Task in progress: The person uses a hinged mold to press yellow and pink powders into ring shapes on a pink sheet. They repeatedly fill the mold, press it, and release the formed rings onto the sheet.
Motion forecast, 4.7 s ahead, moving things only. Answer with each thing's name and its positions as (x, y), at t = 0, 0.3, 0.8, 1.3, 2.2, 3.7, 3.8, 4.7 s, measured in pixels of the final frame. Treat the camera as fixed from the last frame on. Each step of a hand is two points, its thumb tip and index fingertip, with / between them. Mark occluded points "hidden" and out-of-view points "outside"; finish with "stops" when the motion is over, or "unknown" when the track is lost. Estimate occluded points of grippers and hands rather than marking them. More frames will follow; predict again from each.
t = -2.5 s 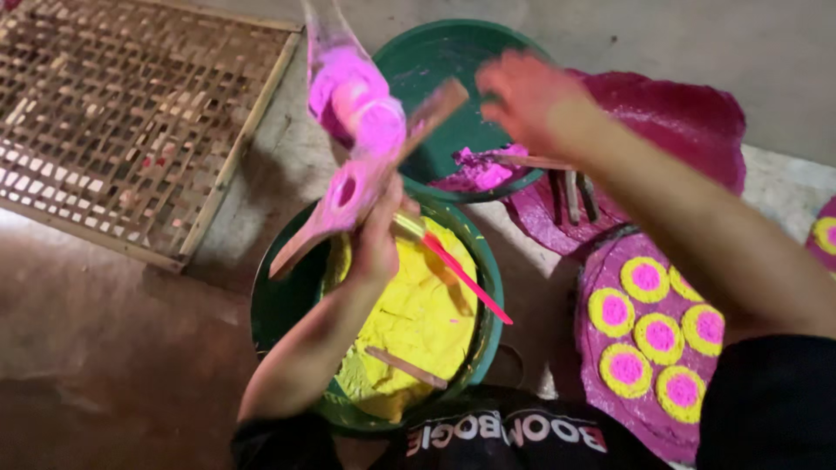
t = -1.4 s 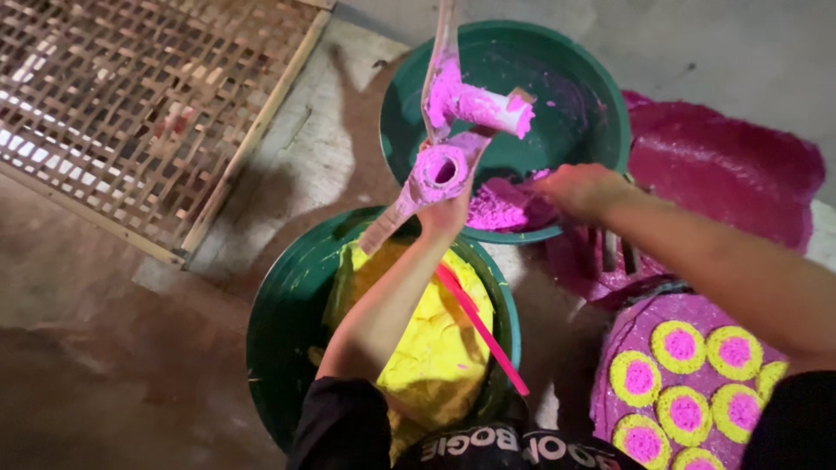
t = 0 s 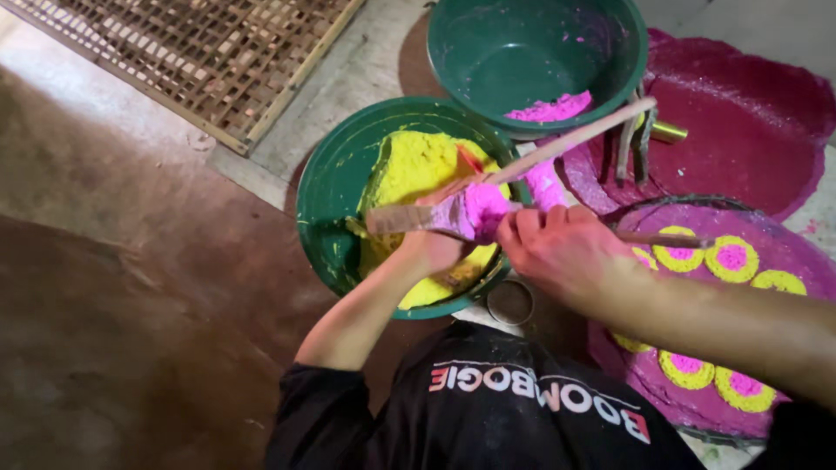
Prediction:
wooden press with brass barrel for pink dough: (473, 206) (448, 202) (430, 174) (429, 149) (391, 135) (738, 366) (764, 374) (762, 325)
wooden spatula with pink dough: (627, 236) (554, 192) (543, 204) (506, 207) (602, 56) (605, 65) stops
left hand: (496, 215)/(496, 176) (459, 206)/(454, 157) (449, 191)/(444, 162) (442, 169)/(425, 130) (400, 164)/(392, 137) (768, 181)/outside (800, 183)/outside (800, 171)/(809, 185)
right hand: (530, 233)/(517, 211) (648, 230)/(621, 206) (583, 229)/(560, 199) (529, 230)/(512, 199) (634, 81)/(625, 48) outside/(785, 382) outside/(798, 396) outside/(813, 373)

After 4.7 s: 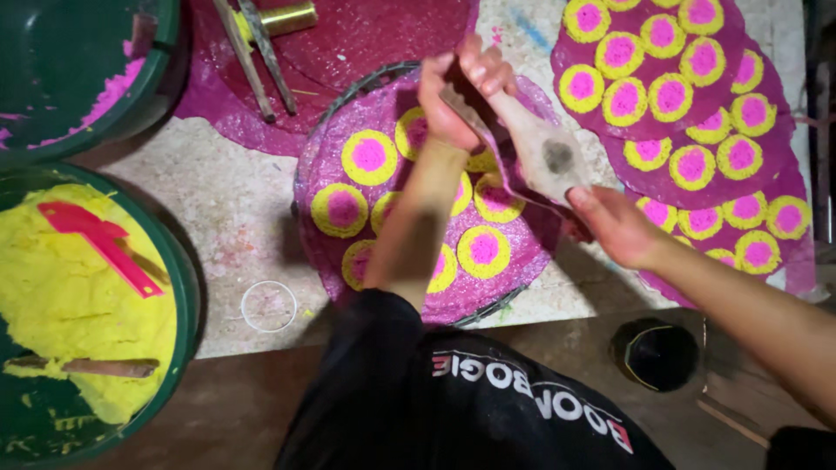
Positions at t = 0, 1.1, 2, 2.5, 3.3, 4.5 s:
wooden press with brass barrel for pink dough: (542, 157) (482, 83) (437, 0) stops
pink mesh sheet with ten dough rounds: (425, 202) (425, 202) (425, 202) (461, 197) (470, 225) (683, 228)
left hand: (450, 59)/(465, 71) outside (365, 266)/(350, 246) (373, 244)/(358, 242) (360, 242)/(357, 239) (609, 144)/(609, 129)
right hand: (581, 187)/(573, 224) (531, 117)/(526, 150) (500, 47)/(506, 11) (551, 145)/(557, 131) (563, 145)/(570, 144) (786, 272)/(793, 268)

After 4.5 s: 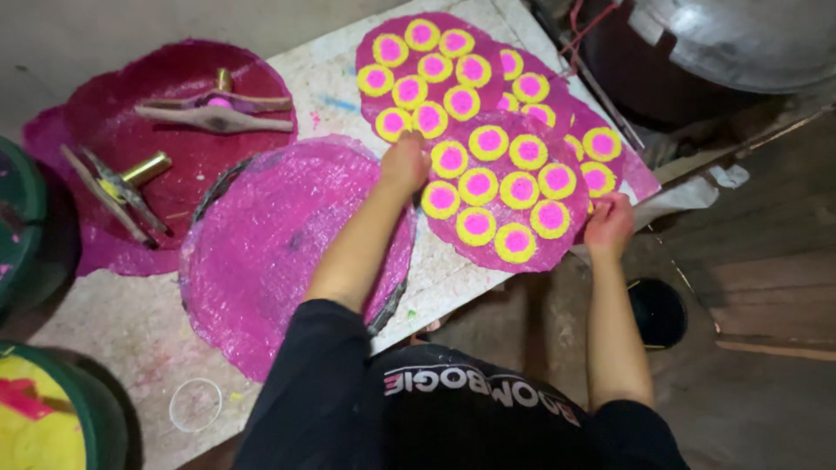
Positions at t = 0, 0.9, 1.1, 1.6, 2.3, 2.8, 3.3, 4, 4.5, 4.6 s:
wooden press with brass barrel for yellow dough: (115, 191) (115, 191) (115, 191) (182, 147) (236, 238) outside outside outside outside outside
white plastic ring: (196, 405) (196, 405) (196, 405) (265, 329) (289, 298) stops
pink mesh sheet with ten dough rounds: (504, 189) (480, 186) (480, 186) (480, 186) (480, 186) (480, 186) hidden hidden hidden hidden
left hand: (425, 153)/(420, 142) (239, 380)/(198, 383) (243, 377)/(236, 383) (255, 333)/(247, 335) outside (240, 448)/(189, 423) outside outside outside outside
right hand: (603, 186)/(606, 180) (281, 224)/(272, 211) (181, 218)/(160, 164) (208, 154)/(225, 161) (324, 255)/(313, 246) (302, 425)/(280, 397) outside outside outside outside

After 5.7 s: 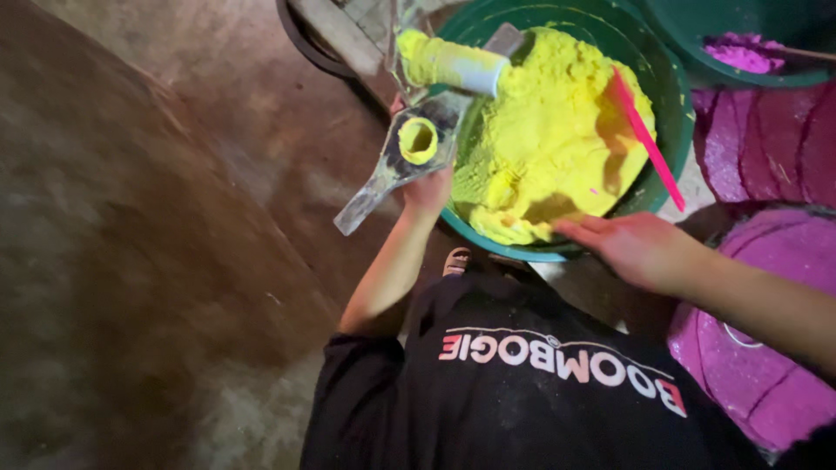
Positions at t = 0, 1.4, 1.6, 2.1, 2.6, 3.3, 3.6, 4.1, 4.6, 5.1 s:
wooden press with brass barrel for yellow dough: (422, 120) (529, 192) (532, 196) (530, 159) (521, 126) (517, 160) (449, 127) (747, 335) outside outside
wooden spatula with yellow dough: (555, 228) (601, 227) (609, 216) (583, 161) (559, 173) (644, 146) (554, 192) (496, 160) stops
white plastic ring: (745, 329) (745, 329) (745, 329) (745, 329) (745, 329) (745, 329) (745, 329) (745, 329) (745, 329) (723, 300)
left hand: (456, 139)/(410, 101) (536, 206)/(536, 157) (533, 209)/(540, 151) (534, 163)/(524, 122) (528, 141)/(517, 87) (509, 215)/(524, 174) (479, 179)/(476, 143) (664, 337)/(696, 305) (773, 436)/(826, 410) (743, 298)/(761, 275)
right hand: (611, 249)/(555, 220) (666, 281)/(637, 248) (676, 271)/(658, 242) (645, 234)/(639, 188) (599, 217)/(596, 195) (681, 201)/(681, 177) (596, 238)/(583, 196) outside outside outside

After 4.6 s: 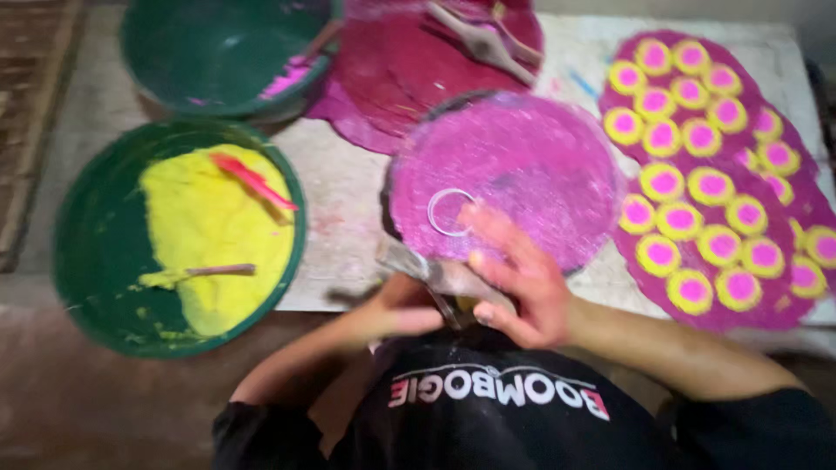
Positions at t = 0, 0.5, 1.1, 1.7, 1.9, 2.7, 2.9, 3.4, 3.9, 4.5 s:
wooden press with brass barrel for yellow dough: (457, 287) (567, 180) (492, 230) (474, 201) (480, 203) (505, 207) (591, 192) (617, 214) (610, 207) (484, 165)
white plastic ring: (453, 211) (438, 206) (445, 209) (445, 209) (445, 209) (445, 209) (445, 209) (458, 211) (448, 173) (451, 176)
left hand: (448, 323)/(470, 262) (442, 197)/(433, 173) (379, 153)/(440, 125) (381, 145)/(394, 145) (399, 149)/(406, 151) (419, 155)/(443, 148) (468, 227)/(458, 173) (462, 257)/(464, 192) (456, 200)/(448, 145) (381, 98)/(408, 107)
right hand: (481, 304)/(473, 249) (590, 264)/(551, 221) (547, 245)/(506, 277) (520, 215)/(526, 263) (518, 217)/(540, 261) (554, 223)/(558, 254) (635, 209)/(590, 232) (664, 244)/(596, 250) (648, 245)/(592, 241) (527, 169)/(528, 216)

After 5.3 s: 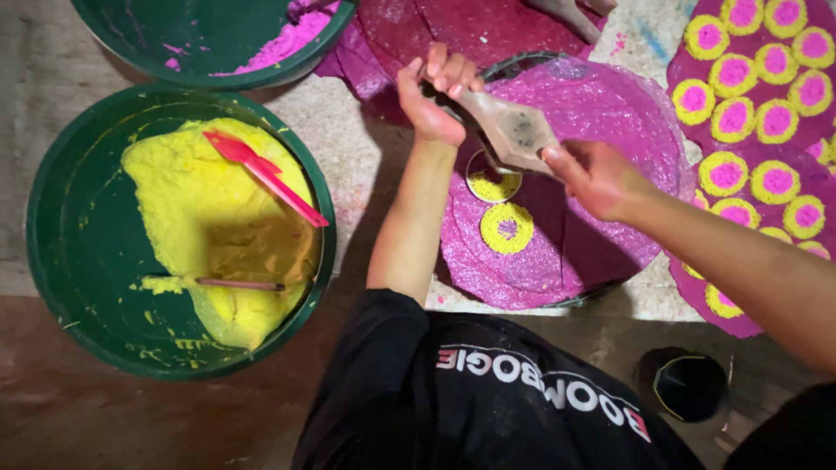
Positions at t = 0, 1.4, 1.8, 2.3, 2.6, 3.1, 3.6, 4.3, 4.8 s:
wooden press with brass barrel for yellow dough: (512, 134) (728, 218) (728, 237) (686, 218) (547, 192) (493, 160) (501, 146) (591, 125) (632, 199)
white plastic ring: (494, 176) (527, 225) (519, 201) (498, 186) (496, 188) stops
left hand: (418, 60)/(431, 77) (509, 258)/(507, 176) (516, 233)/(503, 149) (493, 217)/(487, 135) (490, 124)/(519, 101) (414, 87)/(422, 110) (426, 75)/(433, 98) (498, 173)/(474, 108) (484, 211)/(479, 139)
right hand: (548, 150)/(556, 168) (738, 275)/(672, 266) (733, 293)/(664, 278) (704, 275)/(638, 262) (600, 213)/(570, 251) (532, 169)/(545, 203) (538, 157)/(549, 172) (639, 153)/(624, 184) (666, 246)/(620, 250)

